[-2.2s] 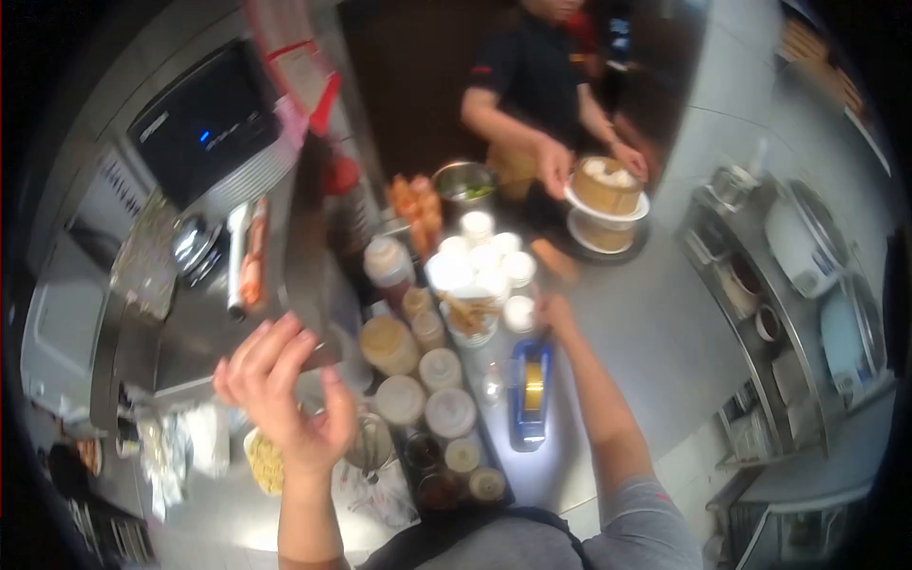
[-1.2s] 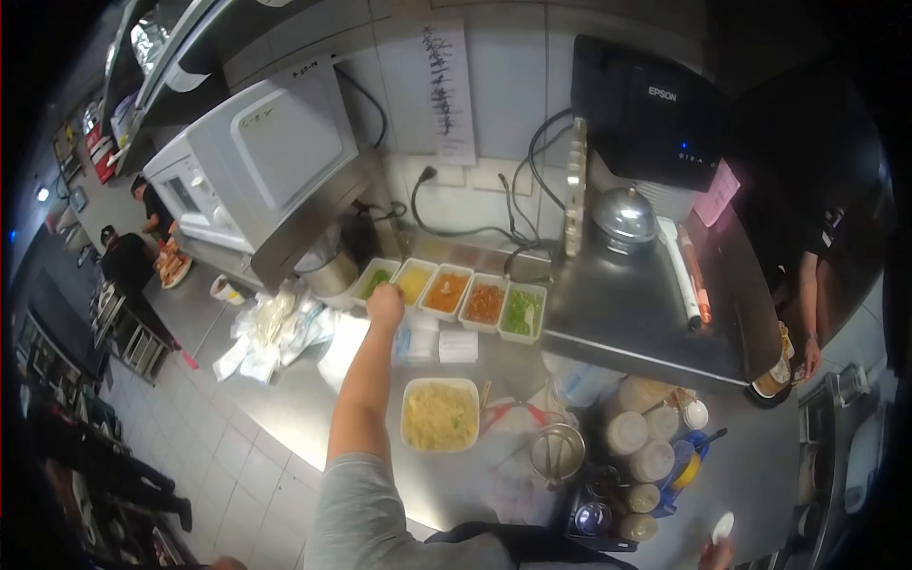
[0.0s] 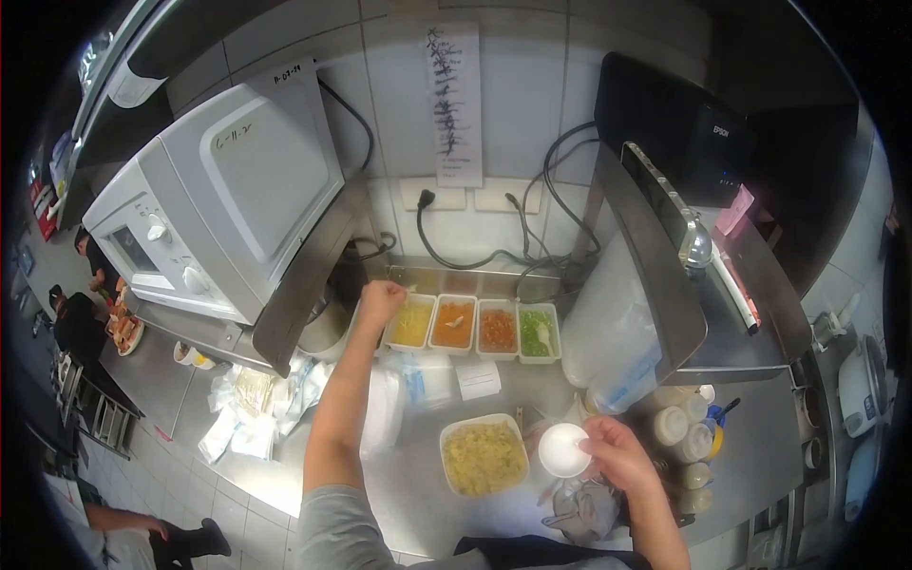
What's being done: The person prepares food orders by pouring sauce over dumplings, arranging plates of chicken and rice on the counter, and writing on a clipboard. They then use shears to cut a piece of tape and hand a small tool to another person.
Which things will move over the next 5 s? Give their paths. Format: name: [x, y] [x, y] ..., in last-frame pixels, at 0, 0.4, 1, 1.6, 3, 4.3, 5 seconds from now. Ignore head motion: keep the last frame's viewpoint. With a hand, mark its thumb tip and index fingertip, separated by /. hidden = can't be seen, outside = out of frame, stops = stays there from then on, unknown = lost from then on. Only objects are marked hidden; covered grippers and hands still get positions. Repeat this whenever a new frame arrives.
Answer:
small white sauce cup: [564, 450] [550, 432] [625, 470] [754, 456] [750, 404] stops
slim squeeze bottle of dark sauce: [698, 378] [698, 378] [698, 378] [698, 378] [713, 388] [770, 401] [772, 423]
left hand: [403, 297]/[402, 296] [420, 300]/[416, 299] [625, 471]/[628, 462] [723, 462]/[727, 449] [743, 373]/[754, 363] [722, 376]/[727, 352] [706, 378]/[716, 350]
right hand: [583, 444]/[581, 433] [573, 427]/[573, 418] [655, 466]/[651, 456] [765, 457]/[766, 452] [725, 390]/[722, 385] [767, 398]/[769, 390] [769, 421]/[767, 418]

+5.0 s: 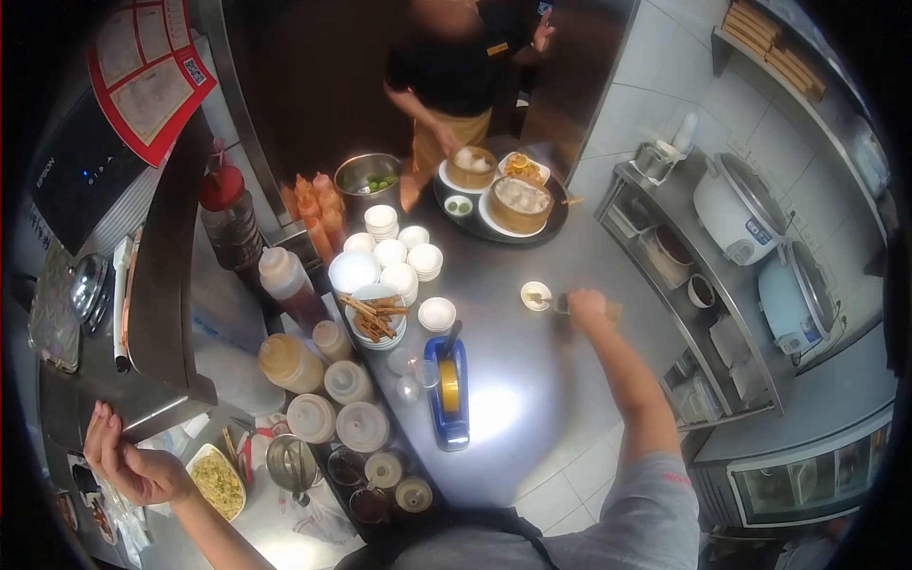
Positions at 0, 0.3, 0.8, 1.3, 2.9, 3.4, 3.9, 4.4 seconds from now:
slim squeeze bottle of dark sauce: [587, 306] [588, 303] [590, 298] [591, 298] [347, 324] [345, 335] hidden hidden
right hand: [577, 307]/[574, 303] [573, 299]/[573, 298] [576, 298]/[575, 294] [575, 298]/[574, 297] [316, 317]/[298, 295] [331, 316]/[325, 301] [541, 297]/[520, 259] outside/[130, 554]

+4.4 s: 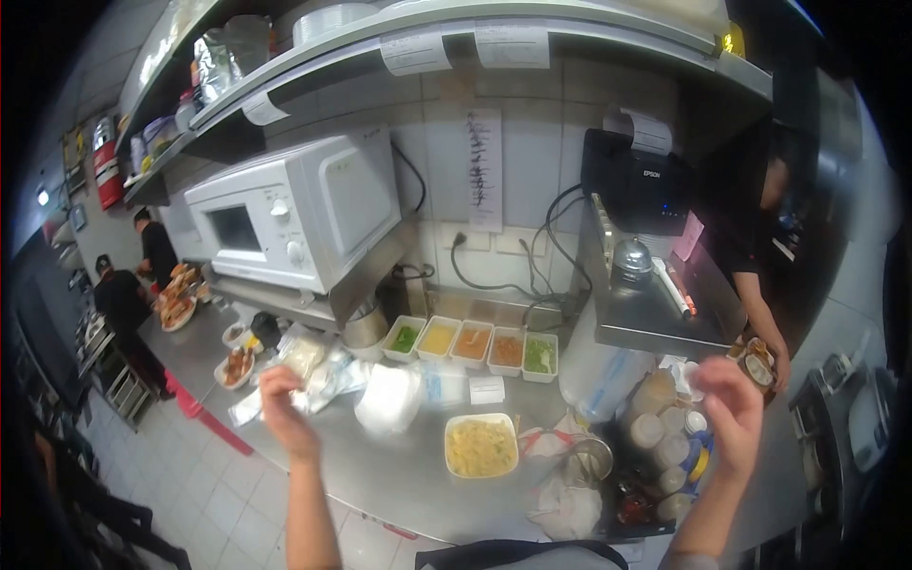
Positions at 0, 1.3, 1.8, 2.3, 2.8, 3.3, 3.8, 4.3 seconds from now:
white printed order ticket: [648, 131] [639, 126] [349, 332] [331, 85] [323, 77] stops
duplicate order ticket: hidden hidden hidden [279, 341] [265, 354] [405, 260] [494, 340] [463, 371]
white printed order ticket: [264, 108] [264, 108] [264, 108] [264, 108] [264, 108] [264, 108] [221, 313] hidden
left hand: [267, 404]/[289, 392] [214, 365]/[212, 361] [334, 338]/[356, 317] [277, 344]/[283, 334] [255, 357]/[264, 348] [235, 131]/[228, 130] [205, 323]/[211, 308] [289, 329]/[278, 320]
right hand: [709, 403]/[710, 375] [648, 127]/[664, 102] [376, 362]/[358, 357] [342, 105]/[321, 86] [292, 139]/[294, 105] [418, 267]/[416, 239] [498, 362]/[505, 338] [467, 387]/[470, 382]

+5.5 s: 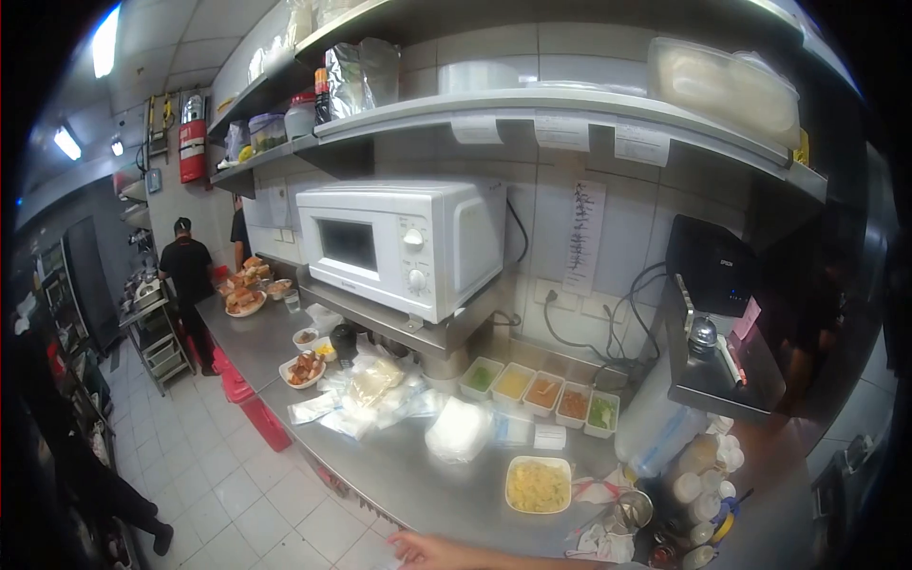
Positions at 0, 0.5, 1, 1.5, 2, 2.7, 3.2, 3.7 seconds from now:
duplicate order ticket: hidden [230, 564] [128, 484] [132, 423] [102, 381] [94, 341] [43, 343] hidden

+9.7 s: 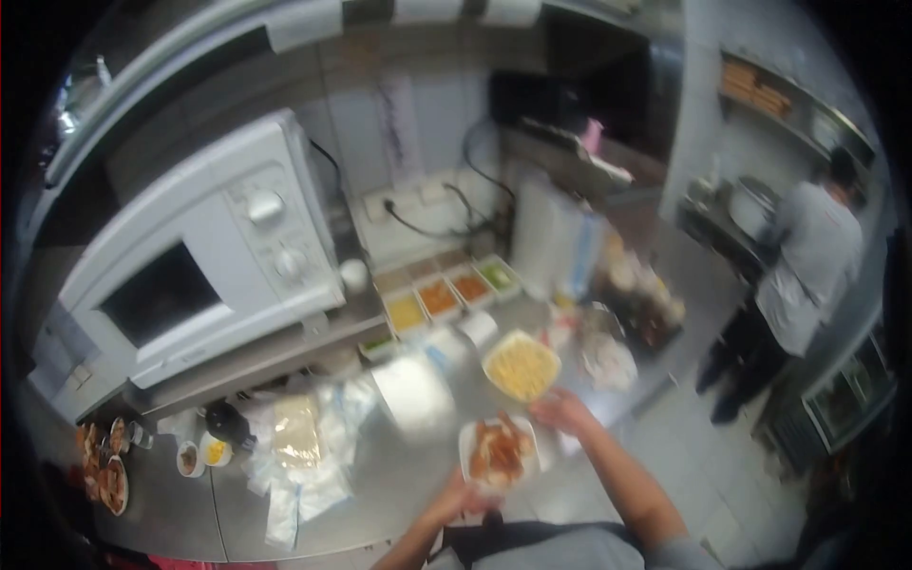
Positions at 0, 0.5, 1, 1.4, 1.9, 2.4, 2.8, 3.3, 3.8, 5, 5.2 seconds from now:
white takeout container of roast chicken: [499, 452] [528, 427] [534, 423] [533, 419] [532, 421] [527, 423] [530, 414] [529, 402] stops
large squeeze bottle of dark sauce: hidden [620, 280] [620, 280] [620, 280] [620, 280] [620, 280] [622, 280] [616, 282] [660, 272] [581, 379] [607, 337]
left hand: [483, 484]/[482, 460] [532, 457]/[513, 434] [539, 449]/[511, 398] [533, 435]/[503, 393] [516, 405]/[513, 391] [493, 427]/[482, 413] [519, 436]/[501, 419] [516, 425]/[495, 413] stops
right hand: [543, 404]/[542, 391] [528, 386]/[518, 383] [533, 401]/[520, 396] [528, 397]/[517, 395] [531, 392]/[524, 391] [563, 367]/[555, 359] [624, 286]/[638, 262] [608, 287]/[629, 263] [658, 274]/[665, 245] [596, 389]/[570, 359] [608, 356]/[596, 313]

